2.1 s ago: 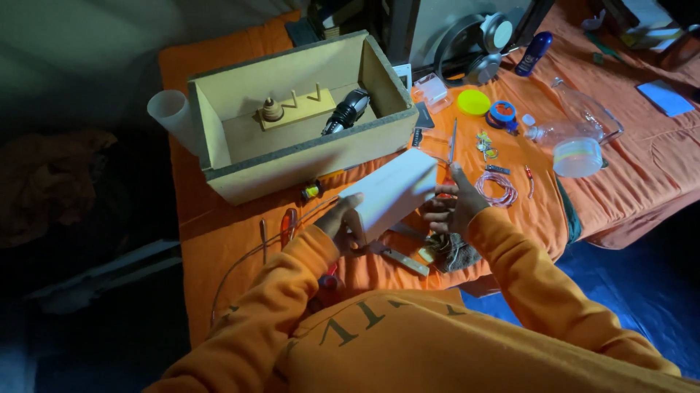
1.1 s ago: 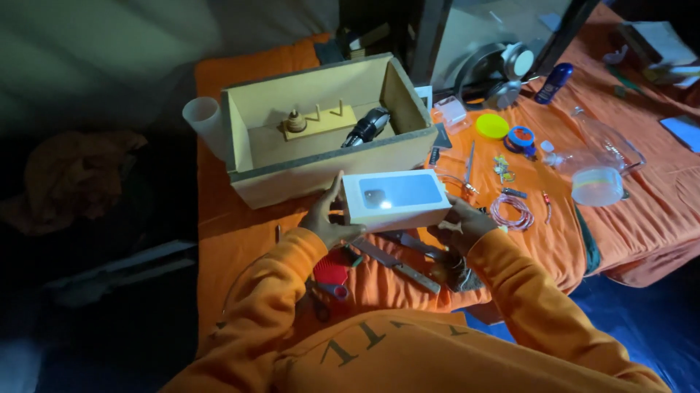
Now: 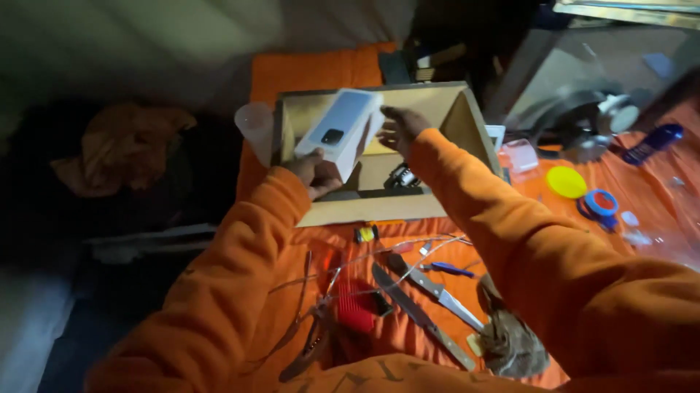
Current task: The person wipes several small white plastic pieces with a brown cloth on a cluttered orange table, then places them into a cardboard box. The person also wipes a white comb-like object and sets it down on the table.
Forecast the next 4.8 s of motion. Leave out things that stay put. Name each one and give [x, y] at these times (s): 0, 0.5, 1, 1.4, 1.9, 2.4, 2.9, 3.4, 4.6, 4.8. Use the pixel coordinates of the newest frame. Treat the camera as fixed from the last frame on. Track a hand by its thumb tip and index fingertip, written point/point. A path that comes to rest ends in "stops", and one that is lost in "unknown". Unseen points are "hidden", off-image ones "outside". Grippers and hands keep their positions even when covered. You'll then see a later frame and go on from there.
white smartphone box: [340, 132] [316, 138] [318, 148] [309, 145] [310, 147] [312, 146] [323, 162] stops
brown cloth: [509, 333] [509, 333] [509, 333] [509, 333] [509, 333] [509, 333] [509, 333] [509, 333] [537, 326] [534, 327]
left hand: [318, 150]/[319, 155] [333, 168]/[318, 165] [327, 160]/[323, 169] [316, 161]/[322, 172] [312, 157]/[318, 170] [316, 151]/[322, 160] [355, 172]/[366, 167] [428, 255]/[428, 279] [531, 291]/[520, 292] [535, 284]/[521, 291]
right hand: [380, 107]/[384, 113] [334, 139]/[334, 147] [339, 158]/[337, 162] [392, 132]/[404, 129] [394, 128]/[396, 128] [411, 133]/[407, 131] [494, 191]/[487, 187] [544, 287]/[544, 300] [588, 322]/[590, 320] [574, 312]/[561, 302]

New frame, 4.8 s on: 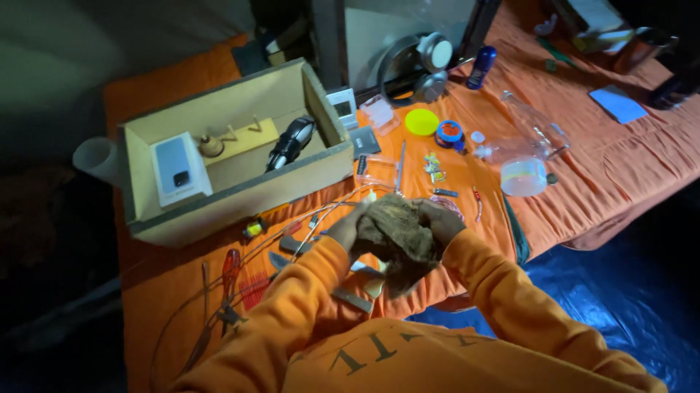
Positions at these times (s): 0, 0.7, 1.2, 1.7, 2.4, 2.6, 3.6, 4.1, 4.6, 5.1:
brown cloth: [398, 238] [386, 235] [396, 235] [461, 229] [458, 241] [451, 236] [379, 196] [392, 187] [391, 188] [374, 185]
white chess king: [371, 198] [371, 198] [371, 198] [371, 198] [384, 195] [382, 201] [383, 174] [371, 175] [373, 178] [360, 174]
left hand: [372, 201]/[375, 212] [383, 210]/[381, 212] [384, 219]/[381, 218] [357, 225]/[352, 228] [392, 212]/[383, 206] [391, 211]/[377, 206] [361, 200]/[363, 203] [357, 179]/[363, 188] [360, 179]/[363, 184] [352, 189]/[357, 189]
right hand: [416, 213]/[408, 209] [377, 212]/[377, 193] [393, 231]/[399, 202] [469, 202]/[457, 203] [464, 216]/[461, 218] [453, 209]/[449, 214] [390, 217]/[370, 188] [389, 201]/[377, 180] [384, 192]/[382, 174] [374, 193]/[365, 183]

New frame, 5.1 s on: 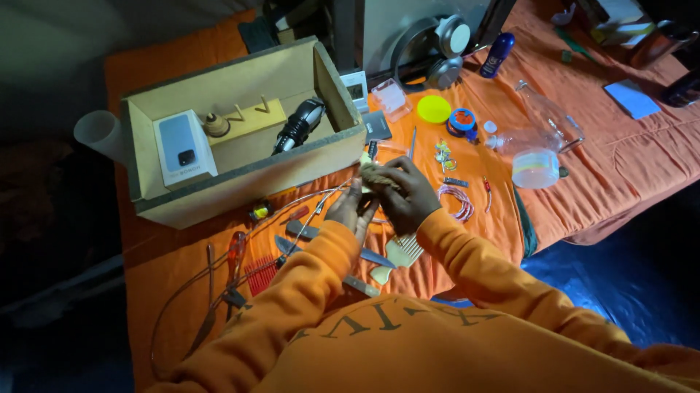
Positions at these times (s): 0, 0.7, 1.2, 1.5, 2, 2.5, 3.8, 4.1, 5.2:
brown cloth: [380, 178] [379, 189] [397, 208] [388, 219] [396, 185] [379, 183] [375, 177] [368, 175] [387, 169]
white chess king: [365, 167] [364, 166] [356, 170] [364, 178] [372, 182] [366, 192] [368, 169] stops
left hand: [356, 182]/[361, 182] [362, 188]/[365, 180] [354, 179]/[353, 175] [372, 186]/[363, 178] [367, 195]/[367, 196] [360, 194]/[360, 194] [357, 193]/[364, 190] [358, 192]/[363, 191] [369, 190]/[360, 192]
right hand: [379, 187]/[371, 177] [380, 200]/[367, 187] [388, 189]/[382, 179] [376, 180]/[380, 172] [383, 170]/[388, 157] [377, 190]/[367, 177] [381, 195]/[370, 176] [376, 190]/[365, 172] [387, 180]/[381, 164]

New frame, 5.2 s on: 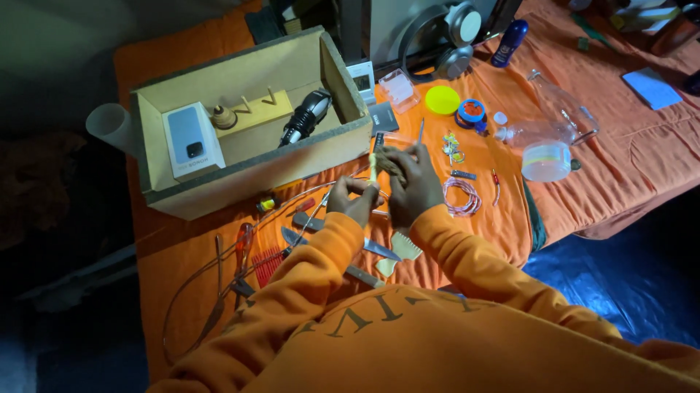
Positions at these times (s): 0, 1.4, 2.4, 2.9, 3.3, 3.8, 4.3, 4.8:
brown cloth: [392, 165] [397, 186] [388, 202] [369, 178] [374, 173] [372, 166] [390, 193] [393, 189]
white chess king: [373, 168] [362, 166] [369, 165] [370, 163] [370, 170] [369, 178] [368, 186] [364, 174]
left hand: [374, 186]/[365, 188] [359, 179]/[360, 181] [366, 184]/[361, 185] [364, 194]/[357, 186] [372, 196]/[364, 192] [367, 192]/[367, 196] stops
right hand: [392, 176]/[385, 159] [396, 182]/[389, 158] [385, 192]/[380, 169] [381, 200]/[360, 180] [377, 190]/[365, 173] [382, 180]/[371, 162] [392, 168]/[397, 154] [381, 179]/[389, 159]

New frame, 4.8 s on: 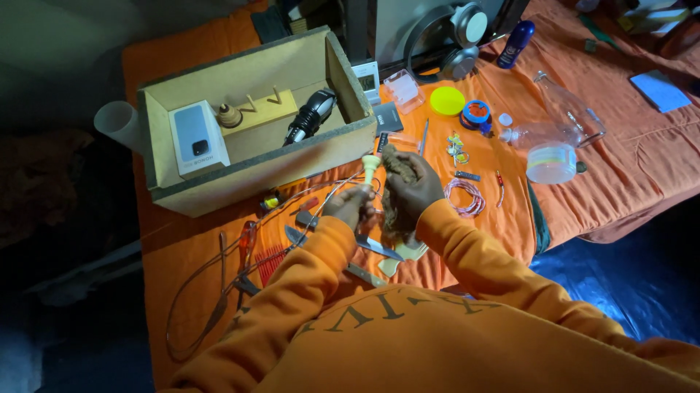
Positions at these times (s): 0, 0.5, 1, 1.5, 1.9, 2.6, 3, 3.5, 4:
brown cloth: [397, 188] [383, 177] [373, 177] [387, 194] [383, 191] [364, 179] [359, 176] [376, 163] [385, 171]
right hand: [386, 177]/[394, 158] [385, 191]/[373, 168] [372, 200]/[366, 174] [392, 190]/[382, 170] [383, 189]/[376, 166] [375, 197]/[354, 181] [376, 199]/[359, 173] [381, 182]/[371, 158] [387, 186]/[376, 164]

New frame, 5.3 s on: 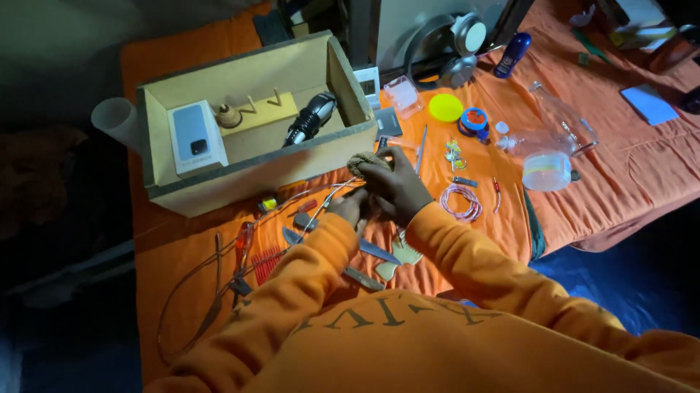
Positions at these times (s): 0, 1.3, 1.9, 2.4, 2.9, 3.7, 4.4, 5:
brown cloth: [366, 167] [393, 196] [387, 211] [375, 184] [385, 185] [368, 181] [391, 217] [395, 198]
white chess king: hidden [366, 177] [351, 178] [357, 190] [352, 174] [355, 179] [357, 183] [362, 180]
left hand: [369, 212]/[368, 197] [367, 180]/[358, 166] [344, 175]/[347, 174] [353, 188]/[352, 188] [343, 175]/[346, 172] [356, 184]/[356, 182] [345, 174]/[360, 184] [357, 180]/[361, 185]
right hand: [372, 189]/[360, 161] [375, 191]/[385, 168] [384, 187]/[384, 170] [380, 189]/[368, 174] [381, 184]/[378, 156] [373, 188]/[362, 167] [388, 199]/[384, 180] [396, 188]/[389, 170]

